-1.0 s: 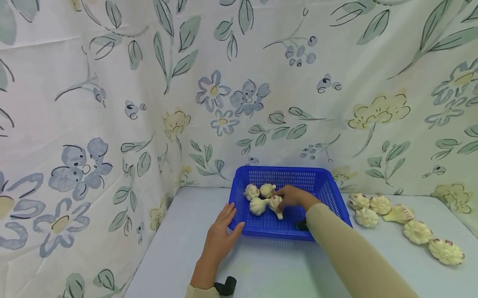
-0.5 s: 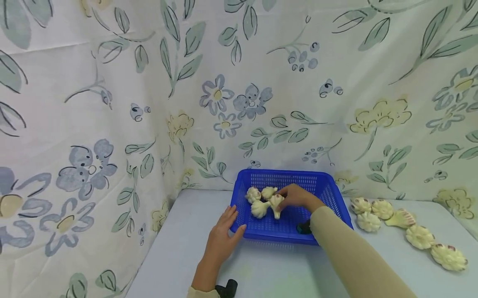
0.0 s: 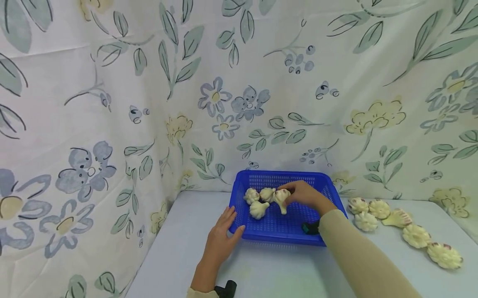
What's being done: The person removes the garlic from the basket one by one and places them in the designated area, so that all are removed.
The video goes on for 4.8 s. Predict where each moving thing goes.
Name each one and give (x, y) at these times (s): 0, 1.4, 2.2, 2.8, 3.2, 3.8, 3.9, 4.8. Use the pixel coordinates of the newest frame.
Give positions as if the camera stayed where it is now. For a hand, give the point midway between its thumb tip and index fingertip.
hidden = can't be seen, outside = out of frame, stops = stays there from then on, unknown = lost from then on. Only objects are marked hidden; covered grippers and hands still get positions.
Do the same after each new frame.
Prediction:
white garlic bulb with purple streaks: (282, 199) (349, 194) (393, 222) (394, 230) (393, 235) (391, 233) stops
right hand: (280, 199) (346, 191) (387, 218) (393, 227) stops

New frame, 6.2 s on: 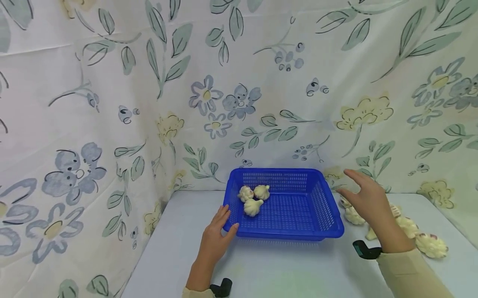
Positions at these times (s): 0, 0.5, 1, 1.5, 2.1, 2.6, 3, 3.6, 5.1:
white garlic bulb with purple streaks: (252, 208) (252, 208) (252, 208) (252, 208) (258, 210) (258, 209) (259, 209) (257, 202) (328, 186)
right hand: (342, 181) (280, 171) (246, 198) (244, 205) (253, 208) (256, 211) (258, 210) (256, 202) (328, 183)

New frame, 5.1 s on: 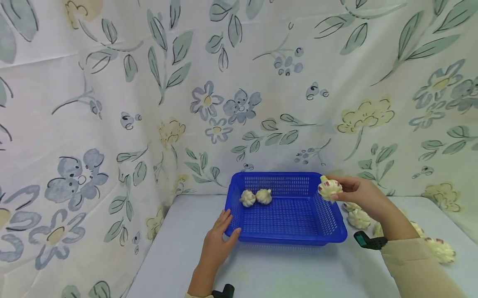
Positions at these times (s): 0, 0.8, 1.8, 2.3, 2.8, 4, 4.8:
white garlic bulb with purple streaks: (329, 190) (387, 217) (407, 243) (404, 249) (401, 248) stops
right hand: (329, 187) (387, 213) (413, 242) (408, 247) (407, 245) (408, 243) (387, 205)

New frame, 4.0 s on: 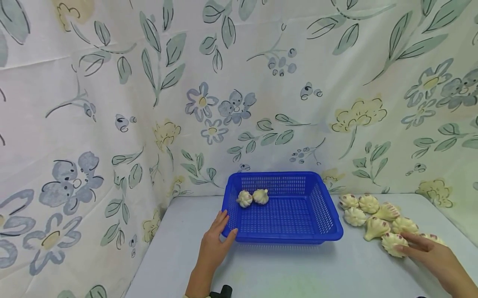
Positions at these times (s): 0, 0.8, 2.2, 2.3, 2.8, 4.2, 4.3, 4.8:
white garlic bulb with purple streaks: (261, 196) (261, 196) (261, 196) (261, 196) (260, 195) (260, 193) (260, 192) (262, 185)
right hand: (403, 240) (381, 202) (273, 182) (271, 186) (265, 192) (259, 194) (259, 193) (260, 186)

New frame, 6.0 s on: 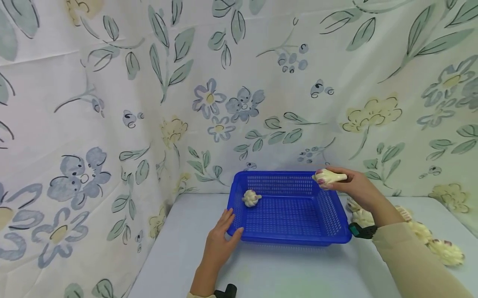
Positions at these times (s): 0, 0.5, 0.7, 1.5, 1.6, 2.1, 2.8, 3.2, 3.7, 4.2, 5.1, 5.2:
white garlic bulb with purple streaks: (327, 178) (360, 187) (369, 196) (378, 234) (379, 237) (380, 242) (377, 244) (375, 245) stops
right hand: (327, 176) (358, 185) (369, 193) (377, 233) (378, 235) (380, 239) (376, 244) (375, 244) (374, 244) (374, 245) (374, 243) (374, 241)

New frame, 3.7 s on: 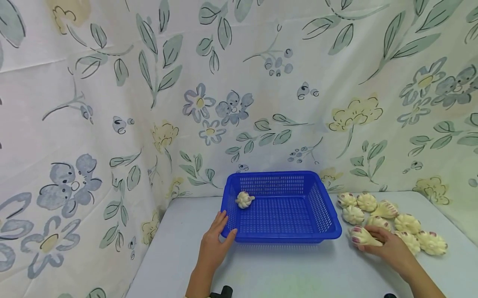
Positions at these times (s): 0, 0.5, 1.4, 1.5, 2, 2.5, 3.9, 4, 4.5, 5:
right hand: (363, 238) (363, 239) (363, 237) (363, 235) (356, 206) (325, 185) (253, 186) (251, 187) (248, 195) (244, 201)

